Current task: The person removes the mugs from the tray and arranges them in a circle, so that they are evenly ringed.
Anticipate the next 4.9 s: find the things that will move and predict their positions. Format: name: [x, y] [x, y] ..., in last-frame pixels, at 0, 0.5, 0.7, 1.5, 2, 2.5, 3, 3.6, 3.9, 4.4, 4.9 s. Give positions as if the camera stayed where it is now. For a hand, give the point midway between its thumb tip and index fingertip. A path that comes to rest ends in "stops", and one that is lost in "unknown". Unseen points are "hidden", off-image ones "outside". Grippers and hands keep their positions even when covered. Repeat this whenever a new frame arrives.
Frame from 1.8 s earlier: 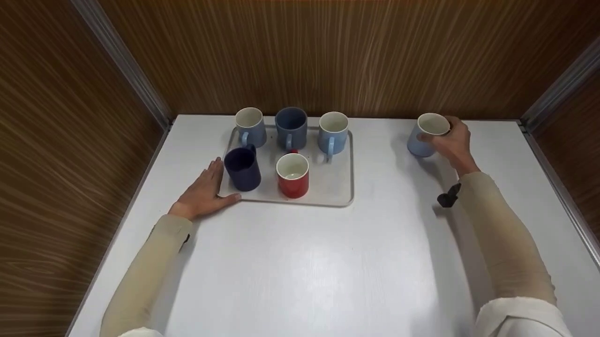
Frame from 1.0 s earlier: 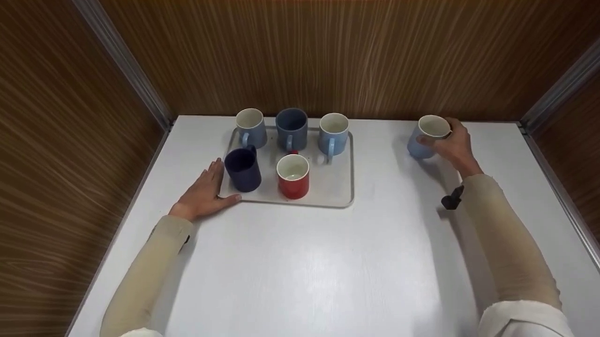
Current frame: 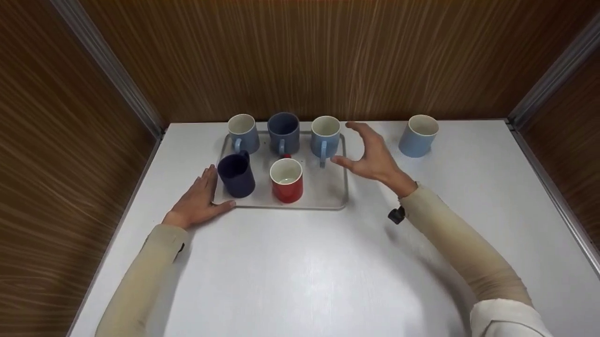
red mug: [287, 180] [287, 180] [287, 180] [286, 180] [289, 179] [305, 177] [332, 172] [381, 156] [415, 142] [453, 136] [458, 145]
right hand: [344, 139] [306, 168] [295, 173] [289, 176] [292, 174] [307, 172] [335, 167] [385, 148] [419, 134] [460, 126] [464, 133]

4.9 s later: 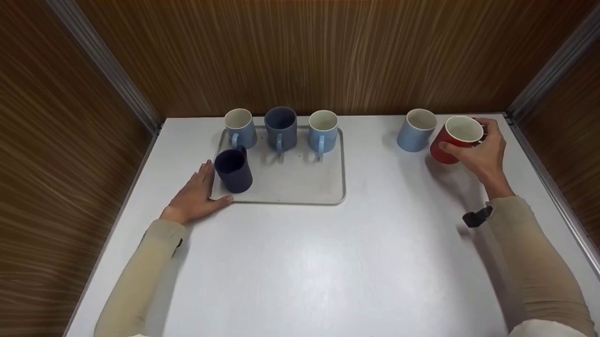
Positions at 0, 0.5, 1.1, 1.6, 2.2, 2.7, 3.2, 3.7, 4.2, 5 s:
red mug: [456, 139] [449, 144] [446, 146] stops
right hand: [462, 127] [455, 132] [454, 134] [452, 134] [443, 115] [338, 121] [270, 147] [248, 160] [236, 164] [236, 167]

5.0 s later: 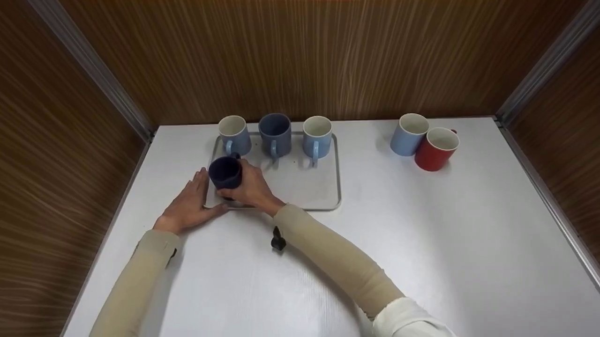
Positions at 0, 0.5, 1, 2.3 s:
dark navy mug: [227, 178] [227, 179] [231, 173] [297, 160]
right hand: [231, 174] [231, 175] [236, 171] [300, 159]

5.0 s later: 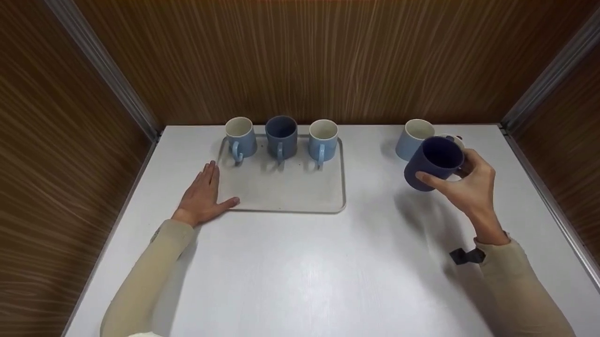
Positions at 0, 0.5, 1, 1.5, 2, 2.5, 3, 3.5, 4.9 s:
dark navy mug: [434, 164] [453, 169] [468, 177] [465, 181] [457, 183] [454, 183] [452, 180] stops
right hand: [438, 162] [458, 169] [473, 174] [470, 178] [465, 179] [461, 180] [457, 176] [453, 176] [344, 148]

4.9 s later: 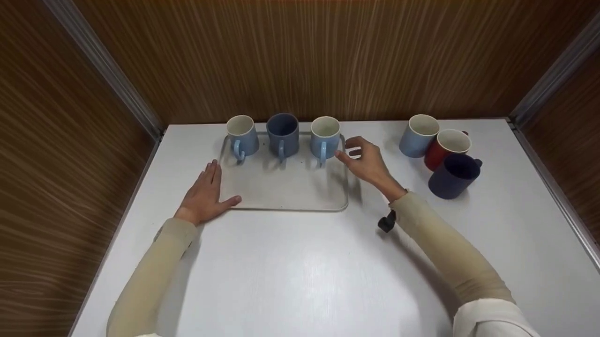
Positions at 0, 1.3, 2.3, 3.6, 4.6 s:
light blue mug: [324, 138] [325, 138] [366, 142] [391, 146] [395, 146]
right hand: [346, 146] [327, 151] [381, 154] [407, 159] [419, 156]

